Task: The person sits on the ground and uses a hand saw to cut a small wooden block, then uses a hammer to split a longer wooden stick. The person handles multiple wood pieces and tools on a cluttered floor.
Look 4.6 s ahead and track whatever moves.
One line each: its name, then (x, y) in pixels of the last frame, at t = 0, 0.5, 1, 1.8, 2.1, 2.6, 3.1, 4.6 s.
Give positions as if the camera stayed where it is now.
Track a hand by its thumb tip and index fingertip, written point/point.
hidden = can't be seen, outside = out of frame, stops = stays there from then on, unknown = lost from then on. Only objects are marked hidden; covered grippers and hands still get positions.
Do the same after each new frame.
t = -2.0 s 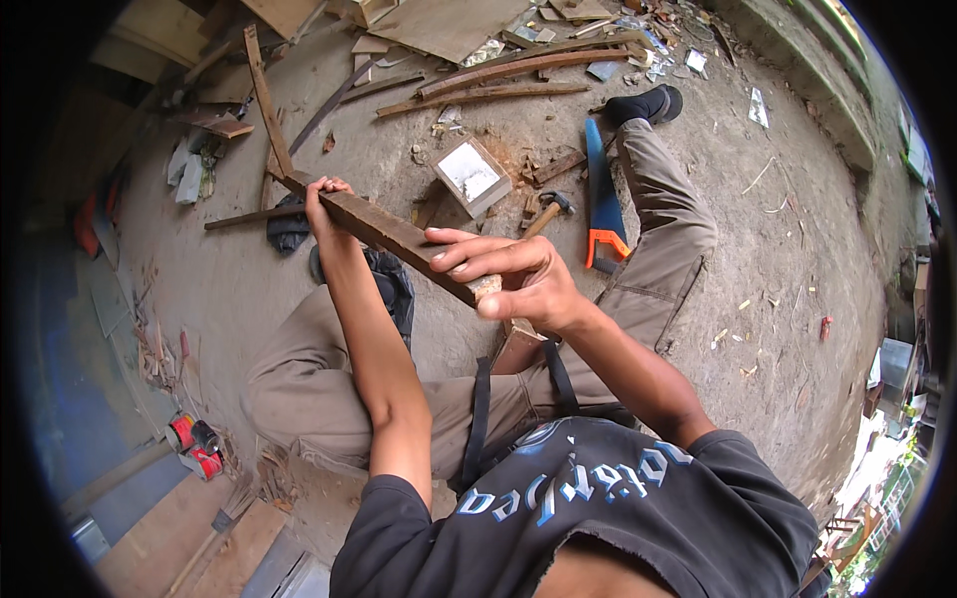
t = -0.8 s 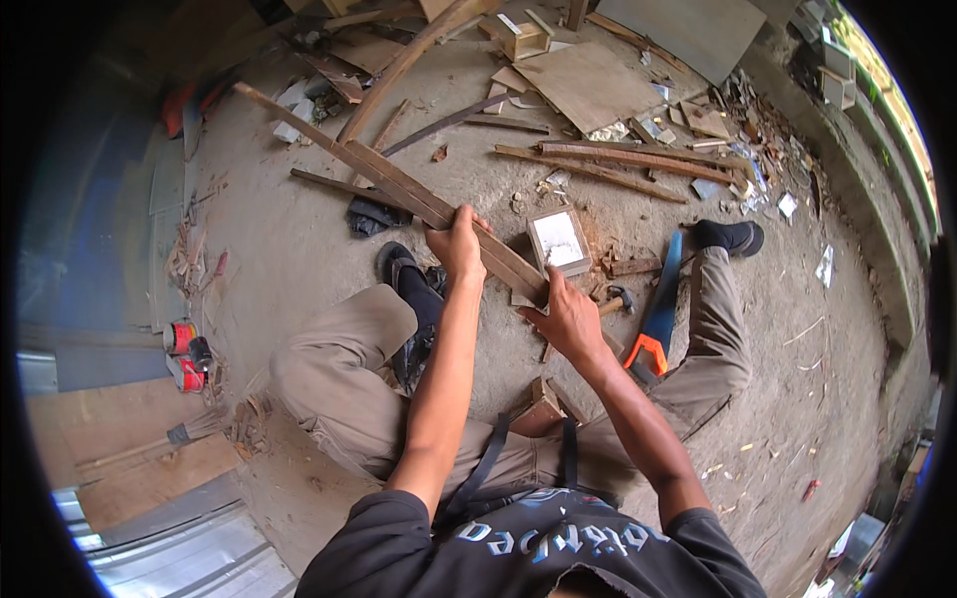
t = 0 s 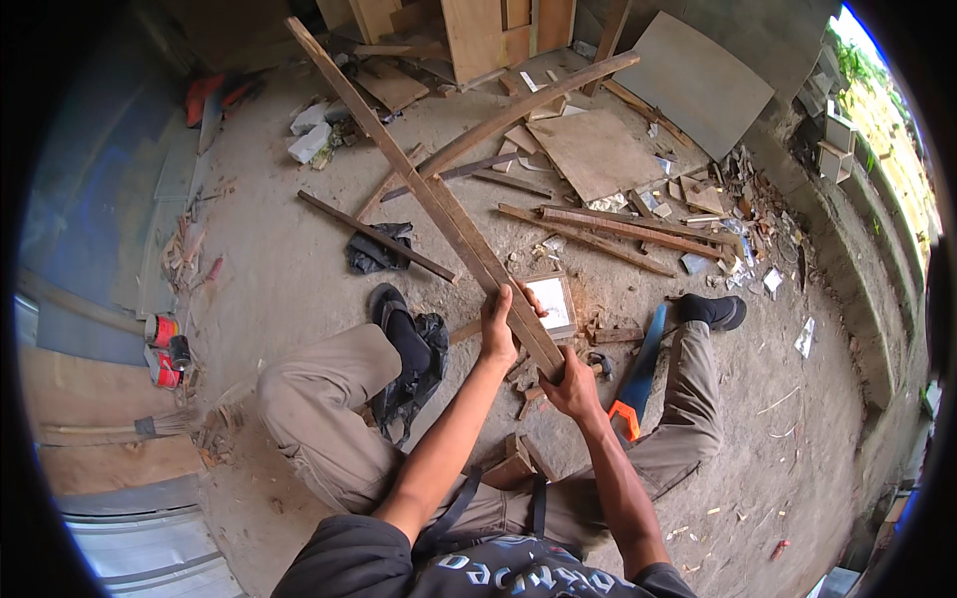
short thick wooden stick: (486, 269) (453, 296) (490, 313) (502, 310) (510, 311) (526, 306) (524, 307) (481, 309)
long wooden stick with attached crosspiece: (411, 176) (357, 224) (359, 267) (367, 272) (378, 281) (383, 286) (383, 250) (364, 309)
left hand: (503, 285)/(522, 286) (434, 254)/(443, 269) (399, 256)/(403, 266) (404, 261)/(410, 273) (416, 270)/(421, 280) (437, 268)/(444, 276) (493, 298)/(501, 299) (474, 325)/(476, 308)
right hand: (543, 380)/(556, 351) (531, 376)/(570, 314) (521, 359)/(540, 318) (507, 371)/(533, 352) (528, 332)/(539, 308) (543, 316)/(558, 304) (580, 327)/(567, 317) (604, 409)/(609, 415)

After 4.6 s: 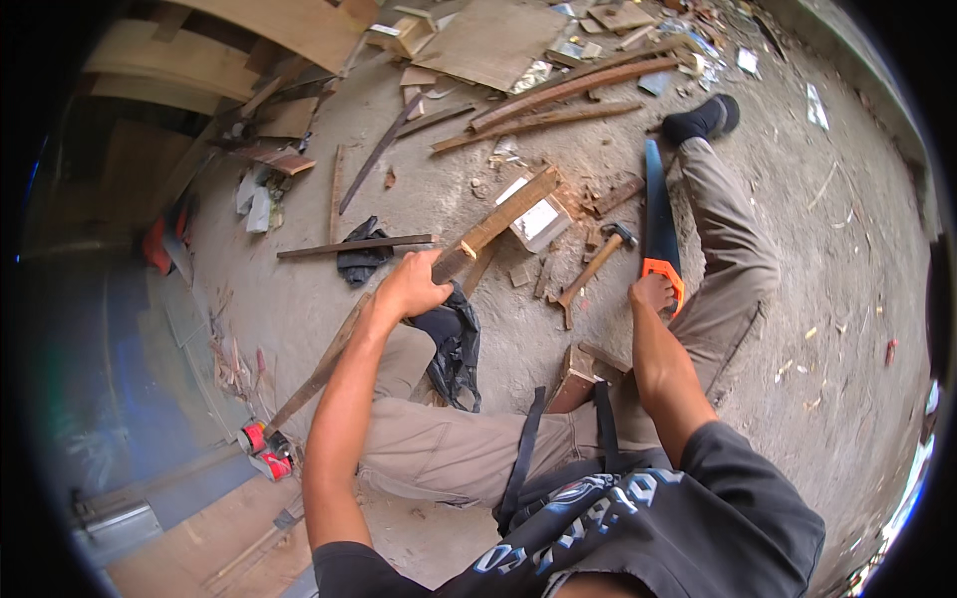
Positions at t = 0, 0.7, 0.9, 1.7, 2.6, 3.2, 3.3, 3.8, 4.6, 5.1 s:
hand saw with orange handle: (659, 227) (527, 332) (527, 335) (494, 274) (502, 283) (488, 286) (472, 275) (477, 287) (458, 324) (474, 307)
short thick wooden stick: (449, 263) (375, 228) (369, 231) (348, 216) (338, 235) (332, 234) (328, 230) (350, 239) (324, 250) (309, 252)
long wooden stick with attached crosspiece: (347, 332) (293, 343) (290, 353) (295, 357) (286, 378) (286, 379) (290, 373) (288, 375) (314, 358) (311, 360)
left hand: (449, 282)/(445, 264) (379, 255)/(374, 253) (370, 260)/(364, 260) (352, 246)/(348, 245) (345, 260)/(339, 261) (339, 259)/(332, 264) (337, 261)/(331, 266) (350, 271)/(345, 276) (335, 296)/(333, 294) (325, 295)/(323, 291)
right hand: (651, 277)/(659, 280) (535, 371)/(549, 354) (538, 374)/(553, 363) (566, 350)/(573, 334) (563, 347)/(573, 334) (541, 347)/(552, 334) (537, 342)/(546, 328) (532, 346)/(542, 329) (549, 396)/(554, 370) (578, 380)/(582, 354)

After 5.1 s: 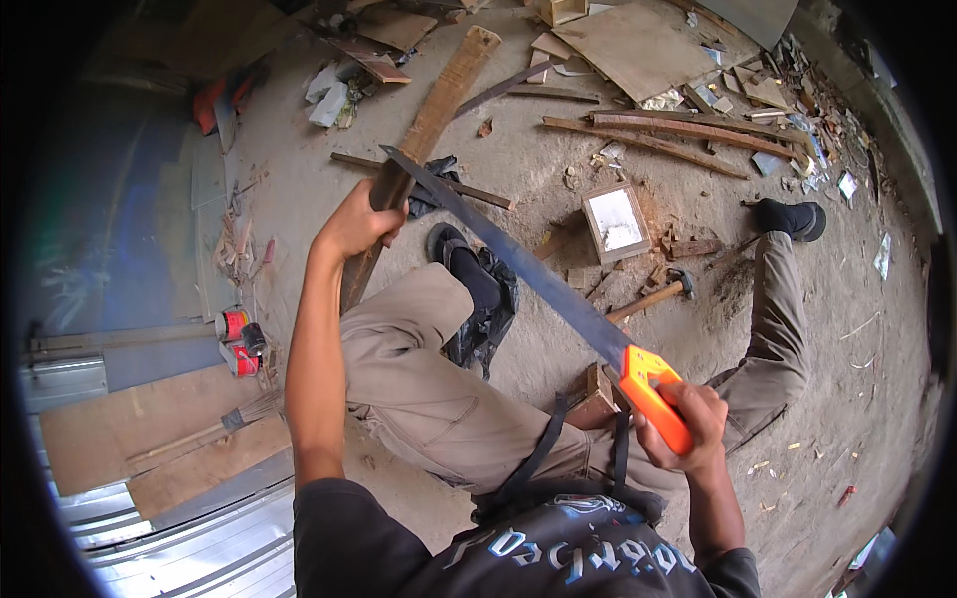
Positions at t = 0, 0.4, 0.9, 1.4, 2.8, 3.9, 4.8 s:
hand saw with orange handle: (565, 302) (546, 286) (556, 278) (570, 272) (694, 197) (724, 271) (727, 298)
short thick wooden stick: (401, 167) (405, 177) (441, 186) (464, 176) (577, 205) (643, 186) (632, 240)
long wooden stick with attached crosspiece: (354, 284) (356, 290) (333, 322) (334, 323) (362, 267) (349, 267) (346, 130)
left hand: (400, 220)/(398, 215) (402, 222)/(400, 219) (434, 225)/(429, 221) (454, 220)/(449, 213) (540, 236)/(542, 217) (342, 147)/(323, 153) (360, 116)/(339, 126)
right hand: (643, 415)/(659, 394) (624, 396)/(638, 366) (609, 369)/(623, 360) (619, 375)/(631, 373) (701, 219)/(692, 224) (770, 258)/(753, 246) (764, 290)/(750, 276)

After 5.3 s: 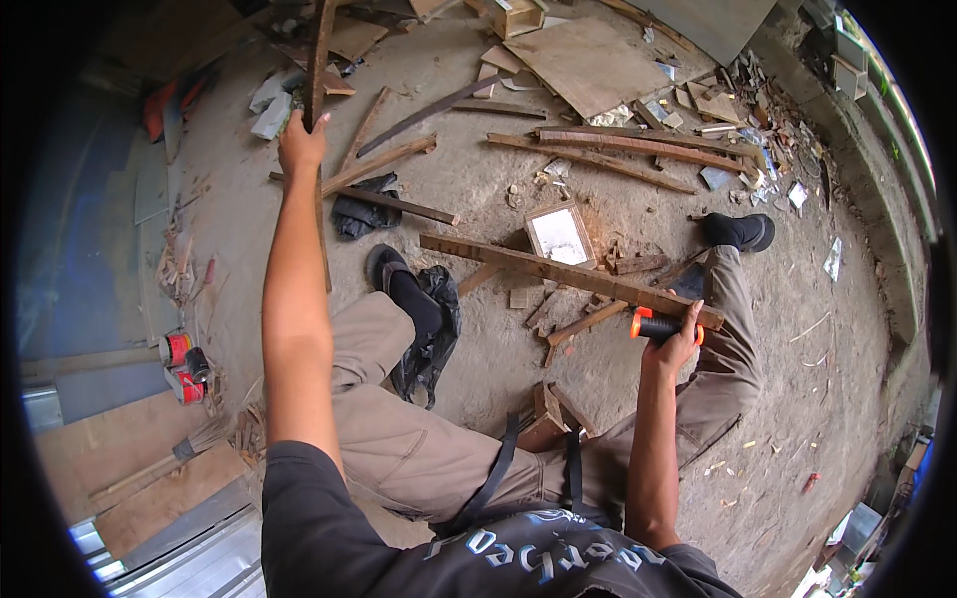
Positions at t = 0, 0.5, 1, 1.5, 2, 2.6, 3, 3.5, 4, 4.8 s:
hand saw with orange handle: (670, 314) (665, 312) (666, 319) (659, 323) (625, 305) (687, 313) (646, 316) (626, 331) (623, 320) (603, 305)
short thick wooden stick: (576, 277) (573, 281) (573, 285) (568, 288) (567, 274) (548, 234) (537, 236) (552, 235) (563, 217) (565, 222)
long wooden stick with attached crosspiece: (314, 127) (318, 135) (323, 145) (341, 164) stops
left hand: (328, 113)/(303, 114) (331, 118)/(311, 115) (336, 146)/(319, 145) (389, 201)/(374, 190) (556, 288)/(559, 261) (545, 248)/(537, 221) (531, 282)/(525, 252) (553, 274)/(548, 246) (559, 246)/(545, 219) (571, 228)/(562, 219)
right hand: (701, 306)/(687, 296) (694, 302)/(683, 296) (696, 310)/(685, 304) (684, 307)/(674, 300) (650, 278)/(647, 280) (655, 356)/(664, 359) (629, 355)/(639, 351) (614, 358)/(628, 354) (612, 371)/(620, 374) (597, 381)/(610, 375)

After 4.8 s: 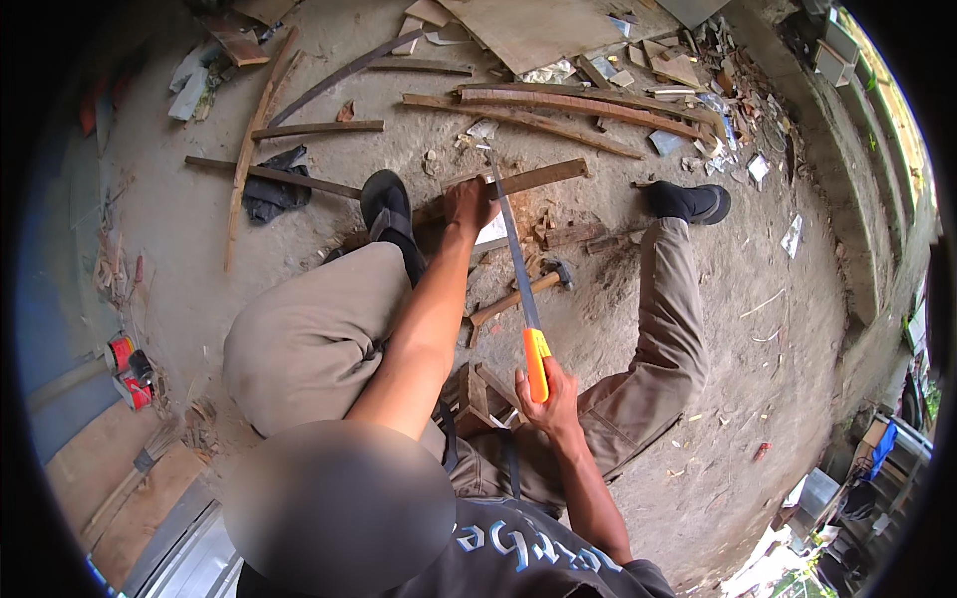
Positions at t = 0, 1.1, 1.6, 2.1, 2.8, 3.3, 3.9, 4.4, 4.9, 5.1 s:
hand saw with orange handle: (525, 292) (507, 266) (498, 253) (508, 289) (510, 223) (520, 278) (529, 282) (541, 287) (532, 242) (543, 300)
short thick wooden stick: (487, 190) (487, 187) (485, 183) (487, 182) (477, 190) (491, 171) (498, 178) (509, 189) stops
left hand: (495, 196)/(485, 187) (492, 193)/(487, 194) (485, 186)/(479, 189) (483, 186)/(481, 187) (494, 194)/(493, 193) (491, 167)/(488, 168) (495, 186)/(488, 183) (514, 189)/(505, 189) stops
right hand: (519, 377)/(534, 369) (497, 350)/(505, 343) (483, 346)/(493, 337) (499, 375)/(508, 367) (514, 294)/(522, 297) (508, 357)/(523, 354) (517, 372)/(529, 376) (533, 384)/(540, 384) (521, 345)/(530, 348) (532, 396)/(538, 396)

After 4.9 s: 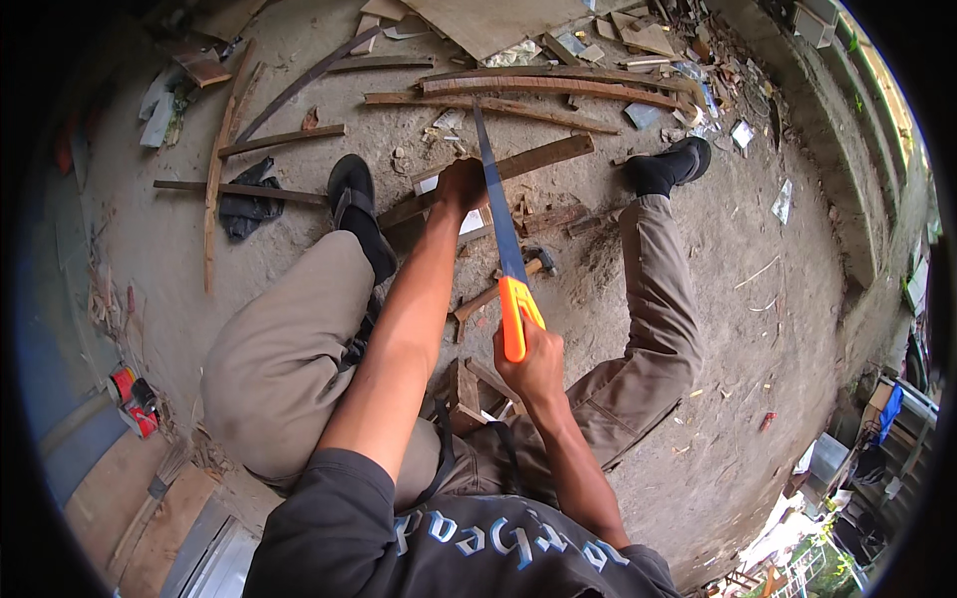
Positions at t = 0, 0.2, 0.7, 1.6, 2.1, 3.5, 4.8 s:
hand saw with orange handle: (505, 236) (523, 294) (519, 268) (509, 248) (486, 191) (492, 228) (494, 231)
right hand: (503, 343)/(513, 345) (520, 392)/(527, 392) (513, 365)/(525, 363) (509, 344)/(516, 342) (487, 292)/(502, 292) (489, 325)/(502, 325) (498, 336)/(510, 331)

